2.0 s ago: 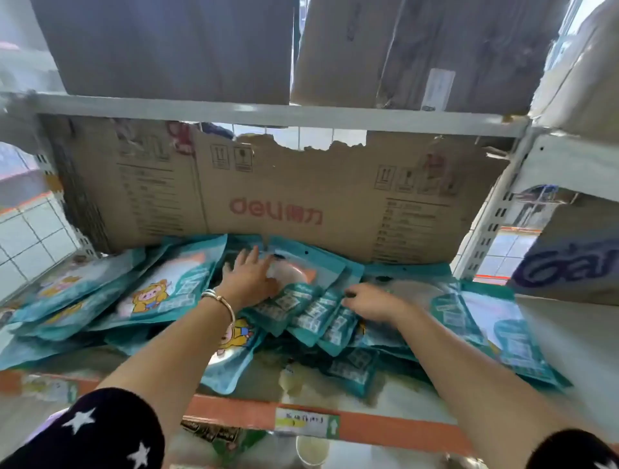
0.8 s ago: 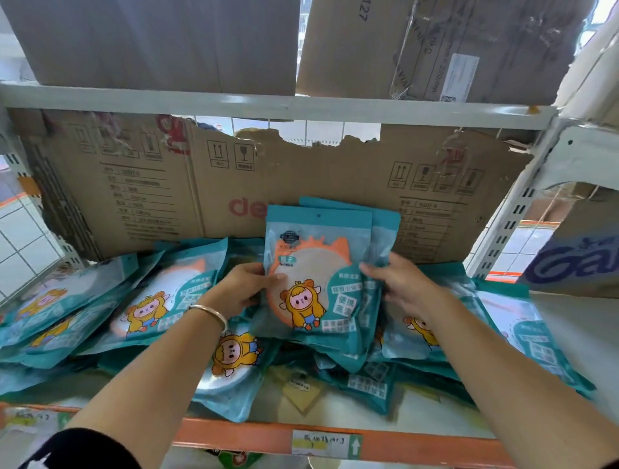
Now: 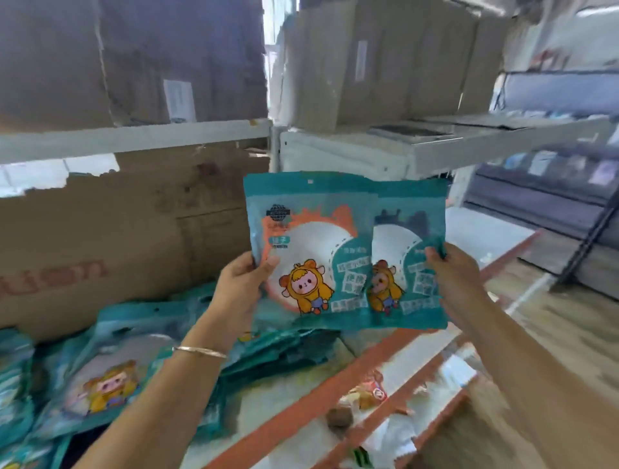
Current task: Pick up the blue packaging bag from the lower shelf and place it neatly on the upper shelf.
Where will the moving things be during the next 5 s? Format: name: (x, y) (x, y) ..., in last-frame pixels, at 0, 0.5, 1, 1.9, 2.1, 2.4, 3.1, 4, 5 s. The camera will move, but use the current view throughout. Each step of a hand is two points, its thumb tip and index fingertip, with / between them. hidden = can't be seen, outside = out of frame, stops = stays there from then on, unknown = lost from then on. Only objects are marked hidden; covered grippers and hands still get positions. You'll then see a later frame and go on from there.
teal bag with orange cat-ear ring: (309, 251) (485, 261) (490, 242) (475, 209) (455, 203) (434, 198) (420, 198) (415, 198) (415, 198)
teal bag with dark gray cat-ear ring: (401, 254) (588, 259) (573, 234) (523, 195) (501, 188) (473, 186) (454, 190) stops
left hand: (277, 261)/(281, 258) (462, 262)/(463, 270) (475, 240)/(475, 248) (477, 209)/(470, 213) (457, 204)/(451, 208) (437, 199)/(433, 201) (423, 203)/(420, 208) (427, 215)/(416, 213) (556, 261)/(525, 252)
right hand: (424, 248)/(417, 249) (600, 256)/(591, 256) (584, 233)/(574, 230) (533, 193)/(528, 192) (509, 187)/(506, 185) (481, 185)/(476, 184) (462, 193)/(462, 197) (480, 204)/(475, 200) (556, 239)/(535, 233)

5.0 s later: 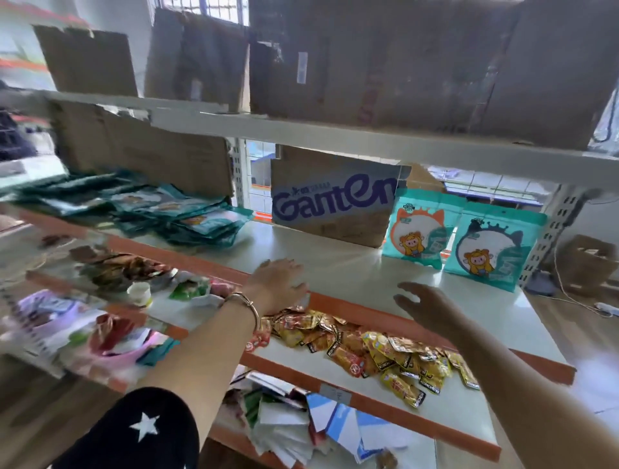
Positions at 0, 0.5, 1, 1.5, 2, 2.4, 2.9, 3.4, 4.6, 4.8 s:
teal bag with orange cat-ear ring: hidden hidden (77, 180) (77, 180) (77, 180) (74, 181) (94, 192) (85, 195) (142, 179) (161, 188)
teal bag with orange cat-ear ring: hidden hidden hidden hidden hidden hidden (77, 159) (94, 184) (139, 176) (156, 189)
left hand: (308, 282)/(306, 263) (125, 245)/(127, 242) (50, 217)/(52, 211) (49, 185)/(50, 176) (57, 189)/(65, 180) (67, 181)/(77, 181) (63, 176)/(69, 178) (53, 182)/(56, 188) (108, 173)/(113, 176) (129, 182)/(132, 185)
right hand: (394, 297)/(396, 285) (217, 252)/(223, 238) (130, 207)/(137, 197) (115, 183)/(121, 177) (96, 183)/(101, 181) (96, 175)/(89, 178) (89, 179)/(99, 184) (104, 179)/(99, 184) (156, 179)/(165, 185) (177, 199)/(186, 207)

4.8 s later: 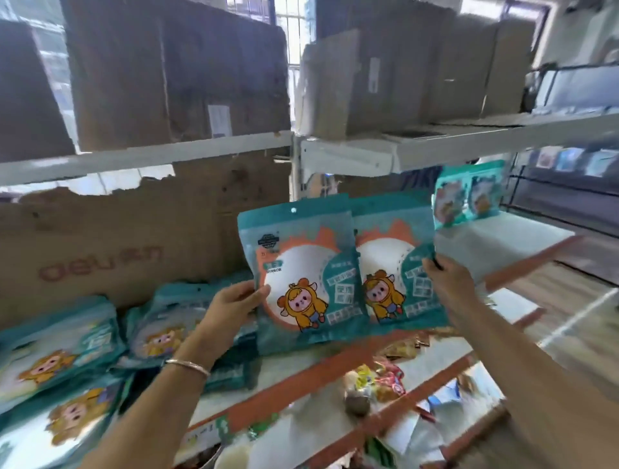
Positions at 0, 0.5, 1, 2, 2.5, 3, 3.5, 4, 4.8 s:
teal bag with orange cat-ear ring: (302, 274) (468, 267) (499, 232) (505, 207) (469, 208) (451, 205) stops
teal bag with orange cat-ear ring: (395, 263) (610, 262) (613, 223) (574, 189) (519, 192) (497, 193) stops
left hand: (270, 290)/(275, 292) (451, 280)/(449, 280) (487, 241)/(485, 241) (504, 217)/(507, 216) (469, 214)/(466, 213) (450, 210)/(443, 214) (449, 208)/(442, 212) (466, 225)/(452, 219) (533, 259)/(508, 257)
right hand: (423, 261)/(418, 266) outside/(618, 269) outside (580, 189)/(573, 192) (528, 191)/(522, 191) (501, 199)/(501, 198) (501, 197)/(502, 195) (518, 210)/(512, 209) (551, 241)/(532, 239)

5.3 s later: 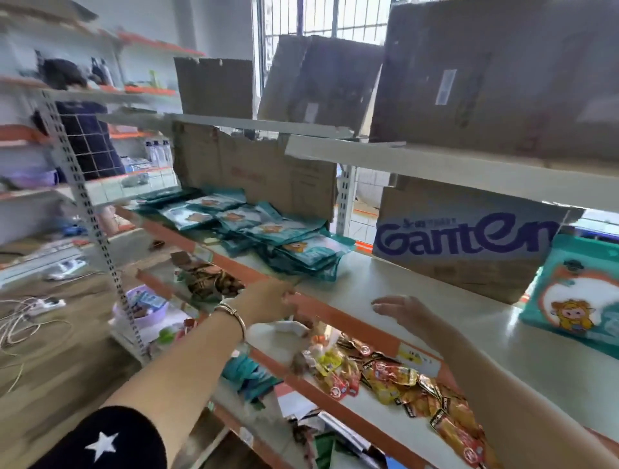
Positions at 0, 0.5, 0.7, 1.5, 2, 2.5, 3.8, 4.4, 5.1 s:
teal bag with yellow cat-ear ring: (217, 201) (217, 201) (217, 201) (217, 201) (217, 198) (206, 194) (186, 187) (205, 166) (290, 236)
teal bag with gray cat-ear ring: hidden hidden hidden hidden hidden hidden (205, 178) (223, 157) (316, 257)
left hand: (298, 308)/(293, 300) (205, 261)/(205, 262) (198, 249)/(199, 244) (190, 204)/(192, 201) (191, 200)/(195, 202) (185, 188)/(187, 194) (168, 181)/(172, 183) (187, 159)/(191, 162) (269, 223)/(276, 228)
right hand: (375, 311)/(371, 308) (245, 248)/(247, 246) (228, 230)/(234, 228) (217, 197)/(219, 202) (219, 196)/(218, 199) (207, 189)/(206, 195) (217, 182)/(217, 186) (243, 168)/(239, 170) (357, 293)/(354, 293)

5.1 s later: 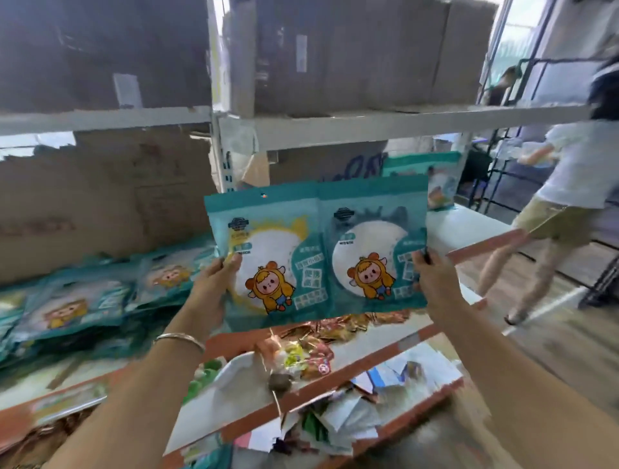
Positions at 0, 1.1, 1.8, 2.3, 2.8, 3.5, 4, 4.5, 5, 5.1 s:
teal bag with yellow cat-ear ring: (271, 256) (452, 207) (434, 194) (410, 193) (402, 194) stops
teal bag with gray cat-ear ring: (375, 247) (525, 199) (485, 184) (452, 185) (446, 185) (447, 184) (447, 184) (447, 184) hidden hidden
left hand: (242, 256)/(246, 258) (441, 206)/(445, 204) (431, 192)/(424, 191) (411, 188)/(402, 191) (404, 199)/(394, 199) (403, 210)/(393, 204) (424, 224)/(405, 216) (462, 253)/(434, 255) (463, 299)/(430, 332) (430, 317)/(407, 349)
right hand: (415, 253)/(407, 255) (545, 204)/(540, 203) (498, 187)/(494, 189) (465, 188)/(460, 189) (453, 193)/(456, 190) (463, 195)/(464, 189) (470, 215)/(463, 207) (490, 234)/(478, 233) (443, 264)/(436, 272) (423, 271)/(418, 283)

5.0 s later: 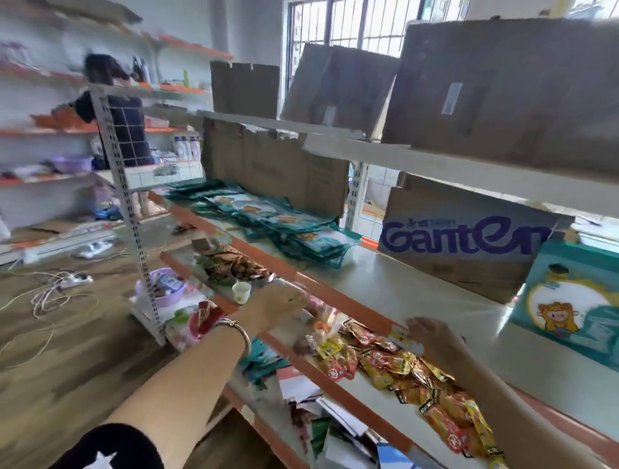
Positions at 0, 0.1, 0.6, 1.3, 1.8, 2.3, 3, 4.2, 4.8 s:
teal bag with gray cat-ear ring: hidden hidden hidden hidden (200, 184) (200, 184) (203, 195) (243, 189) (310, 237)
teal bag with gray cat-ear ring: hidden hidden hidden (215, 189) (215, 189) (215, 189) (228, 193) (268, 190) (343, 266)
left hand: (313, 295)/(297, 311) (283, 280)/(271, 295) (186, 228)/(190, 236) (177, 187)/(178, 187) (182, 180)/(187, 177) (183, 187)/(187, 188) (194, 188)/(188, 190) (227, 182)/(225, 185) (286, 226)/(286, 231)
right hand: (410, 325)/(407, 334) (370, 302)/(368, 315) (252, 232)/(251, 237) (216, 190)/(221, 191) (215, 186)/(217, 185) (212, 189)/(210, 193) (224, 190)/(226, 194) (257, 186)/(258, 194) (332, 281)/(324, 278)

